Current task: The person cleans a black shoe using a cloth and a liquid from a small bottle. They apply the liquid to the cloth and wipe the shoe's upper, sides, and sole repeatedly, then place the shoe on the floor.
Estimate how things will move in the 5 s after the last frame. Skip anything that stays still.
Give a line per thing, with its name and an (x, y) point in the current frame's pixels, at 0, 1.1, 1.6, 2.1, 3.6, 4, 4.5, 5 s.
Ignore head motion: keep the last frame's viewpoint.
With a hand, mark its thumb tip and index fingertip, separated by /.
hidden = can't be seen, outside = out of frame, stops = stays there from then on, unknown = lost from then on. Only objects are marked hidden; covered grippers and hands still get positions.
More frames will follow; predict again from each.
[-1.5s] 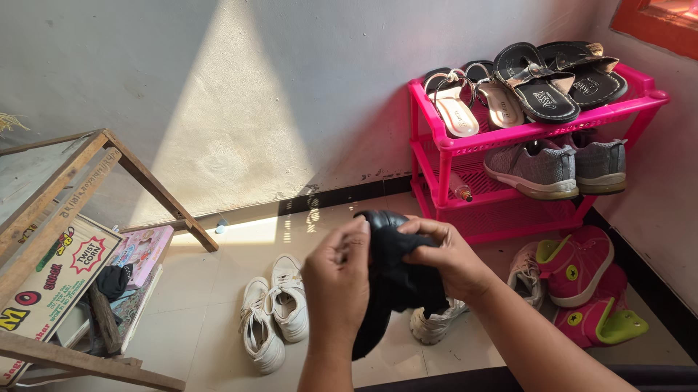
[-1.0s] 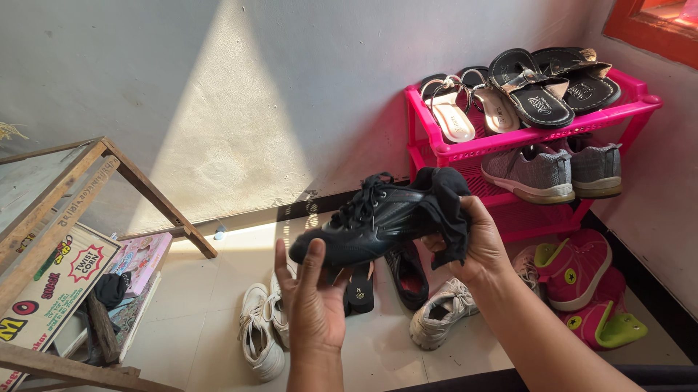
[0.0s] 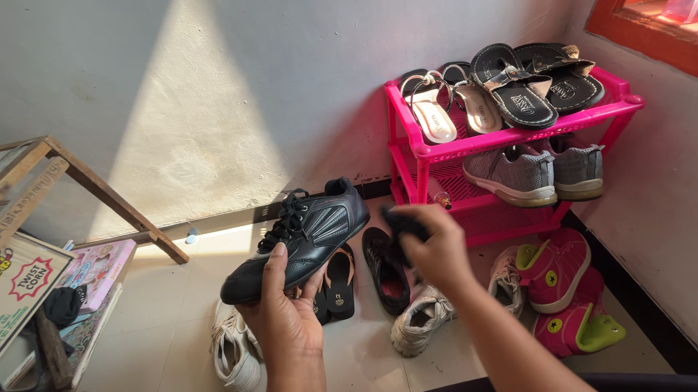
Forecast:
black lace-up shoe: (300, 242) (319, 232) (310, 231) (303, 238) (304, 234) (309, 235) stops
black cloth: (404, 226) hidden (470, 193) (470, 193) (470, 193) (470, 193) (458, 190) (435, 185)
small clear spray bottle with gold nozzle: (438, 194) (449, 185) (406, 276) (406, 278) (437, 190) (431, 197) stops
left hand: (279, 250)/(257, 257) (299, 239)/(279, 245) (313, 239)/(268, 240) (313, 252)/(258, 246) (286, 237)/(263, 251) (285, 236)/(265, 249) (283, 234)/(269, 250) (278, 236)/(268, 245)
right hand: (406, 234)/(398, 209) (457, 183)/(460, 168) (378, 227)/(375, 209) (387, 222)/(389, 208) (440, 201)/(445, 192) (433, 216)/(433, 198) (476, 212)/(468, 194) (461, 180)/(457, 166)

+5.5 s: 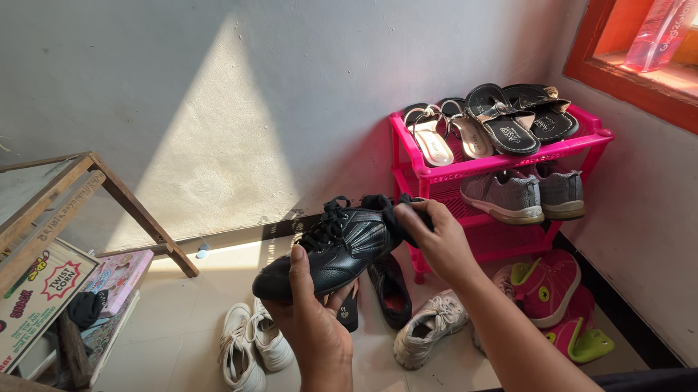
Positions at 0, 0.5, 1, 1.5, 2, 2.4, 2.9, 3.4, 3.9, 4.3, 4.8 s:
black lace-up shoe: (327, 250) (329, 248) (357, 242) (367, 256) (364, 252) (362, 253) (366, 254) (357, 252) (354, 255) (357, 258) (350, 253)
black cloth: (407, 218) (373, 241) (414, 251) (457, 218) (425, 240) (421, 253) (428, 241) (412, 259) (405, 268) (442, 231) (435, 235)
left hand: (297, 251)/(286, 262) (313, 245)/(295, 254) (361, 246)/(325, 241) (344, 248)/(328, 258) (357, 253)/(332, 246) (359, 256)/(328, 246) (365, 256)/(333, 245) (345, 253)/(319, 247) (336, 259)/(315, 261) (319, 260)/(316, 261) (303, 262)/(313, 262)
right hand: (409, 208)/(409, 208) (373, 254)/(369, 226) (397, 256)/(404, 232) (446, 220)/(450, 210) (404, 251)/(408, 230) (399, 268)/(401, 246) (407, 249)/(412, 230) (392, 272)/(395, 248) (385, 282)/(390, 257) (426, 231)/(427, 225) (421, 240)/(425, 229)

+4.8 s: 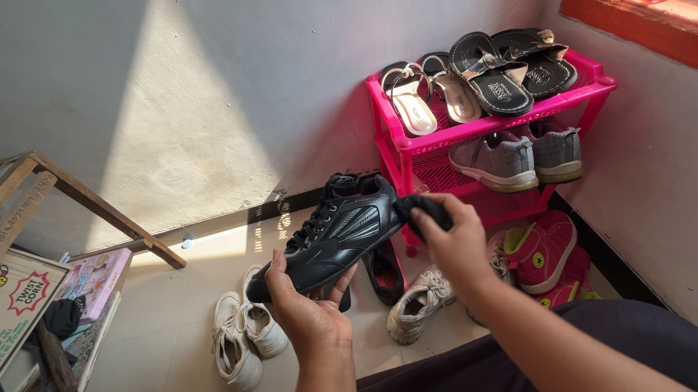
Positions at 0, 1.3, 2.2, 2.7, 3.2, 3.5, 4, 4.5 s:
black lace-up shoe: (330, 237) (331, 247) (347, 246) (340, 243) stops
black cloth: (421, 213) (402, 233) (402, 241) (390, 252) (395, 250) (385, 264) (384, 268) (391, 252)
left hand: (275, 254)/(293, 250) (304, 255)/(292, 261) (348, 249)/(315, 240) (323, 246)/(303, 242) (317, 247)/(299, 245) (307, 250)/(289, 252) (295, 253)/(293, 260) (303, 258)/(295, 255)
right hand: (412, 215)/(416, 202) (398, 234)/(399, 218) (392, 246)/(394, 224) (386, 260)/(384, 235) (386, 256)/(390, 235) (379, 272)/(384, 249) (378, 267)/(384, 248) (379, 260)/(381, 236)

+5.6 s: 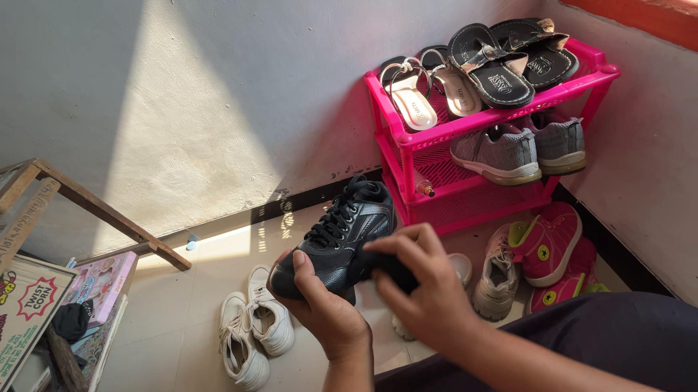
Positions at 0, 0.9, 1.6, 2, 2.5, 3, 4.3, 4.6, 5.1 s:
black lace-up shoe: (336, 242) (342, 242) (338, 241) (358, 221) (326, 249) (363, 208) (311, 213) (321, 211) (323, 216)
black cloth: (386, 268) (418, 219) (444, 233) (425, 255) (397, 312) (431, 278) (440, 246) (441, 245) (410, 261)
left hand: (291, 259)/(291, 253) (304, 261)/(295, 236) (266, 248)/(292, 232) (252, 241)/(281, 211) (252, 245)/(283, 221) (313, 229)/(338, 210) (333, 263)/(297, 212) (345, 268)/(288, 211) (330, 266)/(281, 211)
right hand: (381, 277)/(376, 248) (408, 223)/(412, 203) (444, 243)/(417, 191) (419, 268)/(423, 233) (389, 311)/(381, 285) (426, 257)/(421, 269) (440, 243)/(423, 234) (440, 240)/(425, 231) (407, 255)/(398, 235)

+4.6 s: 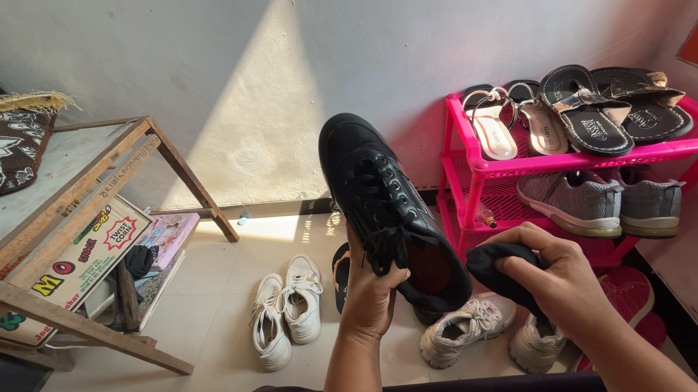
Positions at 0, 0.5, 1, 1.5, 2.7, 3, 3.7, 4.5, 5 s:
black lace-up shoe: (390, 211) (392, 216) (442, 259) (447, 262) (446, 276) (432, 273) (403, 271) (428, 279) (421, 277)
black cloth: (503, 271) (469, 278) (515, 227) (514, 228) (480, 233) (528, 223) (469, 253) (495, 259) (502, 240)
left hand: (404, 269)/(357, 205) (390, 264)/(351, 203) (447, 281)/(407, 206) (450, 285)/(413, 218) (413, 270)/(423, 234) (430, 281)/(399, 246) (392, 279)/(408, 279) (411, 279)/(421, 267) (400, 274)/(410, 271)
right hand: (503, 265)/(487, 253) (468, 271)/(462, 251) (505, 218)/(514, 204) (501, 221)/(517, 209) (471, 237)/(480, 215) (524, 213)/(527, 204) (469, 259)/(446, 218) (475, 232)/(475, 240) (481, 224)/(485, 221)

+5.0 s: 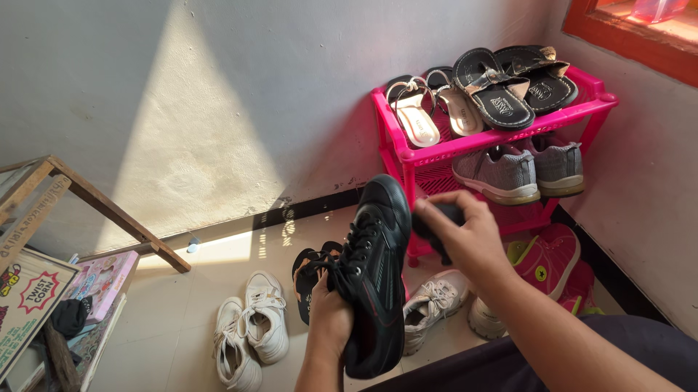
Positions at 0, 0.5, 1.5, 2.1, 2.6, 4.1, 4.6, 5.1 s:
black lace-up shoe: (373, 272) (312, 261) (321, 236) (302, 257) (285, 267) (284, 252) (291, 252) (302, 251)
black cloth: (438, 223) (389, 298) (411, 268) (379, 247) (468, 203) hidden (458, 191) (458, 191)
small clear spray bottle with gold nozzle: (426, 200) (426, 200) (426, 200) (426, 200) (426, 200) (441, 186) (440, 294) (425, 297)
left hand: (352, 274)/(362, 268) (299, 267)/(304, 259) (287, 252)/(275, 252) (320, 247)/(318, 241) (289, 253)/(296, 247) (274, 251)/(294, 236) (290, 255)/(301, 237) (323, 254)/(288, 242)
right hand: (416, 211)/(421, 207) (389, 310)/(370, 291) (388, 292)/(383, 254) (391, 269)/(378, 238) (473, 198)/(470, 183) (459, 150)/(460, 148) (438, 233)/(403, 208) (402, 244)/(399, 230)

